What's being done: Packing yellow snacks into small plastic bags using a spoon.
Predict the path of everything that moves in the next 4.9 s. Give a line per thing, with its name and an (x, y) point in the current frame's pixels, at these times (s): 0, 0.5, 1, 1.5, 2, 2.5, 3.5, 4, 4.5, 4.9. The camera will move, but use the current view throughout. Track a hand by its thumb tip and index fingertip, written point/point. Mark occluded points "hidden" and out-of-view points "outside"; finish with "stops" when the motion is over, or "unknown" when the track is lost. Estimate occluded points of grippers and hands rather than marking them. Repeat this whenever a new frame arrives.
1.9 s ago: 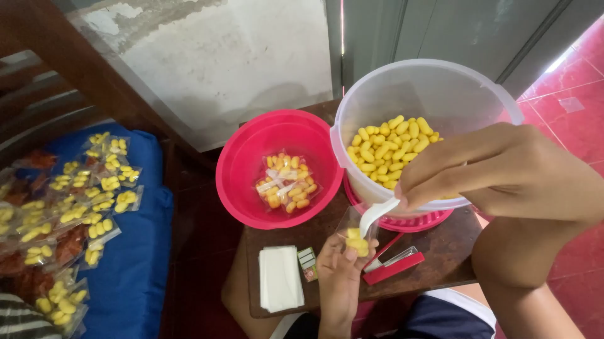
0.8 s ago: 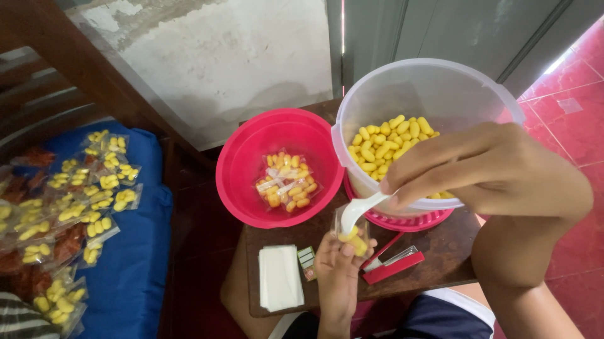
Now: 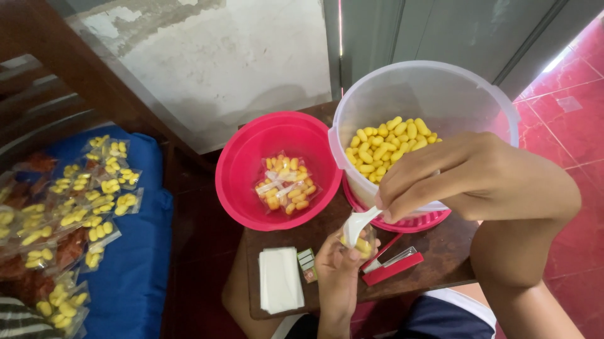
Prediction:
white plastic spoon: (363, 218) (363, 210) (361, 207) (359, 210) (354, 215) (354, 209) (349, 219) (357, 196) (374, 178) (400, 131)
small clear plastic bag of yellow snacks: (358, 242) (357, 242) (348, 238) (349, 235) (346, 234) (342, 233) (342, 233) (345, 226) stops
left hand: (358, 249)/(358, 228) (351, 246)/(351, 231) (356, 248)/(339, 229) (355, 242)/(340, 226) (355, 242)/(341, 221) (351, 236)/(339, 222) (360, 231)/(340, 213) (351, 234)/(333, 213) (347, 233)/(337, 221) (351, 237)/(342, 221)
right hand: (449, 173)/(394, 220) (439, 160)/(398, 208) (445, 155)/(386, 207) (424, 164)/(385, 215) (410, 178)/(370, 224) (418, 168)/(375, 212) (375, 203)/(340, 214) (409, 161)/(357, 188) (456, 145)/(393, 177) (445, 107)/(418, 111)

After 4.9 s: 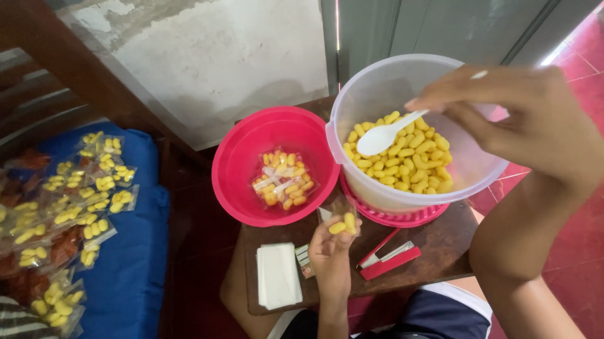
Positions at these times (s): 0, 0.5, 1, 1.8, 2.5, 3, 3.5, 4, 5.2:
white plastic spoon: (398, 125) (375, 170) (399, 169) (402, 165) (414, 148) (424, 144) (396, 183) (357, 216) (409, 142)
small clear plastic bag of yellow snacks: (342, 222) (340, 225) (340, 225) (345, 227) (347, 229) (362, 235) (362, 236) (344, 232) (339, 231)
yellow snack piece: hidden hidden hidden hidden (382, 172) (388, 171) (366, 213) (338, 231) hidden
left hand: (348, 233)/(340, 217) (342, 237)/(335, 219) (344, 237)/(338, 218) (351, 237)/(341, 220) (352, 241)/(342, 221) (367, 246)/(358, 227) (367, 250)/(358, 226) (349, 245)/(345, 223) (348, 238)/(332, 218)
right hand: (443, 101)/(416, 105) (393, 159)/(379, 168) (421, 154)/(401, 164) (438, 142)/(406, 143) (465, 113)/(441, 103) (478, 106)/(460, 92) (450, 155)/(422, 147) (444, 238)/(390, 229) (423, 129)/(410, 128)

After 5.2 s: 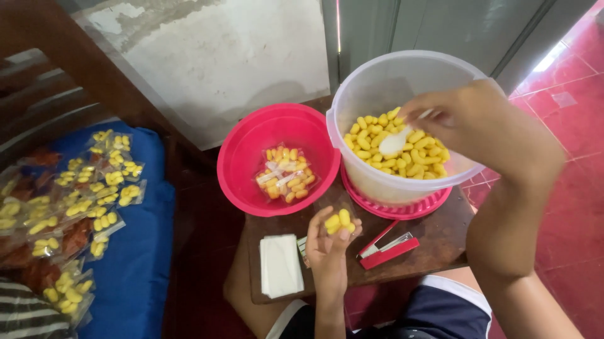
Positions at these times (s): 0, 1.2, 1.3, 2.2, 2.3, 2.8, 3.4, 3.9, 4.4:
white plastic spoon: (405, 134) hidden hidden (395, 154) stops
small clear plastic bag of yellow snacks: (339, 221) (377, 184) (381, 190) (359, 157) (356, 153) (349, 149) (349, 144) (349, 134) (366, 134)
left hand: (347, 228)/(332, 210) (365, 205)/(351, 170) (362, 202)/(357, 177) (340, 147)/(339, 144) (338, 141)/(331, 150) (317, 133)/(339, 132) (339, 138)/(337, 129) (337, 125)/(340, 117) (344, 133)/(345, 126)
right hand: (418, 120)/(405, 120) (401, 193)/(398, 176) (402, 192)/(405, 170) (390, 138)/(388, 132) (386, 131)/(386, 124) (398, 126)/(380, 132) (381, 141)/(375, 120) (358, 153)/(363, 106) (376, 150)/(366, 88)

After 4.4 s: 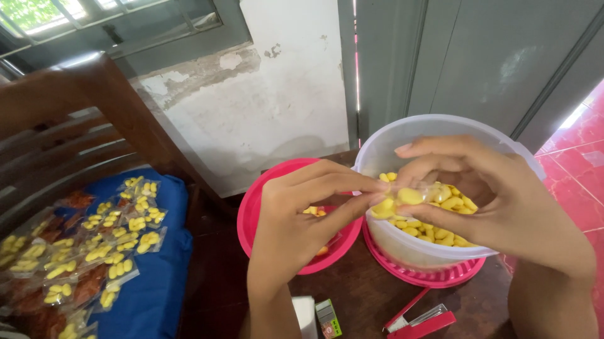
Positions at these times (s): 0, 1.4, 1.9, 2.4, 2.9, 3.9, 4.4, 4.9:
small clear plastic bag of yellow snacks: (402, 199) (412, 204) (393, 200) (391, 209) (390, 181) (383, 185) (379, 193) (383, 206)
left hand: (381, 198)/(381, 191) (389, 206)/(391, 192) (375, 196)/(373, 186) (382, 200)/(383, 189) (361, 172)/(365, 166) (390, 180)/(385, 174) (394, 185)/(390, 177) (404, 188)/(375, 115)
right hand: (411, 214)/(400, 153) (396, 210)/(400, 202) (407, 198)/(390, 186) (437, 188)/(405, 178) (400, 205)/(412, 157) (396, 196)/(391, 165) (398, 208)/(394, 170) (405, 198)/(401, 177)

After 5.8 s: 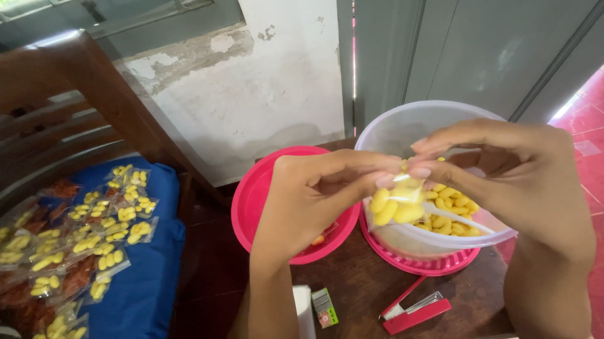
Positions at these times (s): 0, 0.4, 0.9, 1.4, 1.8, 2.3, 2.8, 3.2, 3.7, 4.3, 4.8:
small clear plastic bag of yellow snacks: (397, 201) (405, 199) (393, 187) (391, 184) (391, 189) (387, 190) (389, 172) (404, 172) (404, 194) stops
left hand: (389, 182)/(396, 165) (385, 193)/(394, 164) (374, 180)/(378, 155) (372, 177)/(377, 159) (373, 178)/(378, 163) (360, 172)/(367, 169) (363, 163)/(369, 170) (371, 178)/(391, 182) (388, 195)/(380, 132) (395, 191)/(394, 170) (393, 190)/(393, 167)
right hand: (421, 167)/(423, 150) (435, 170)/(426, 176) (428, 192)/(412, 173) (424, 180)/(412, 160) (428, 173)/(418, 155) (425, 166)/(418, 164) (421, 169)/(419, 158) (429, 168)/(436, 154) (433, 177)/(447, 159) (438, 188)/(453, 170) (431, 181)/(431, 167)

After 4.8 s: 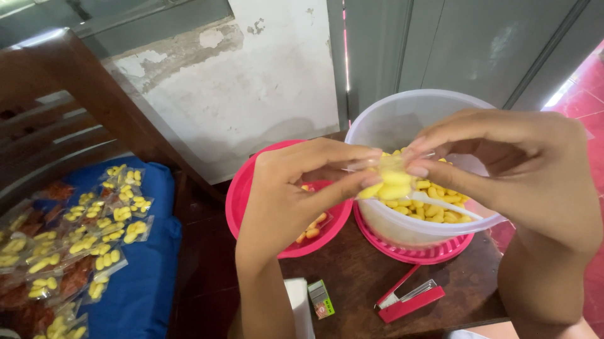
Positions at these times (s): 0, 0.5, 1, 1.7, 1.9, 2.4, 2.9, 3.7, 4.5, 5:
small clear plastic bag of yellow snacks: (389, 180) (388, 186) (390, 173) (387, 190) (387, 200) (392, 224) (381, 224) (371, 211) (425, 199) (440, 202)
red stapler: (411, 300) (411, 300) (411, 300) (411, 300) (411, 300) (411, 300) (397, 308) (586, 336) (559, 238) (561, 248)
left hand: (377, 180)/(377, 157) (362, 171)/(369, 154) (359, 159)/(382, 161) (363, 193)/(366, 183) (365, 190)/(368, 180) (376, 221)/(383, 217) (373, 219)/(376, 218) (371, 202)/(376, 209) (434, 269)/(445, 230) (469, 231)/(475, 247)
right hand: (416, 170)/(416, 155) (428, 157)/(427, 147) (441, 172)/(426, 153) (434, 200)/(441, 137) (435, 209)/(442, 156) (420, 258)/(445, 227) (393, 332)/(383, 295) outside/(528, 298) outside/(580, 241) (502, 196)/outside

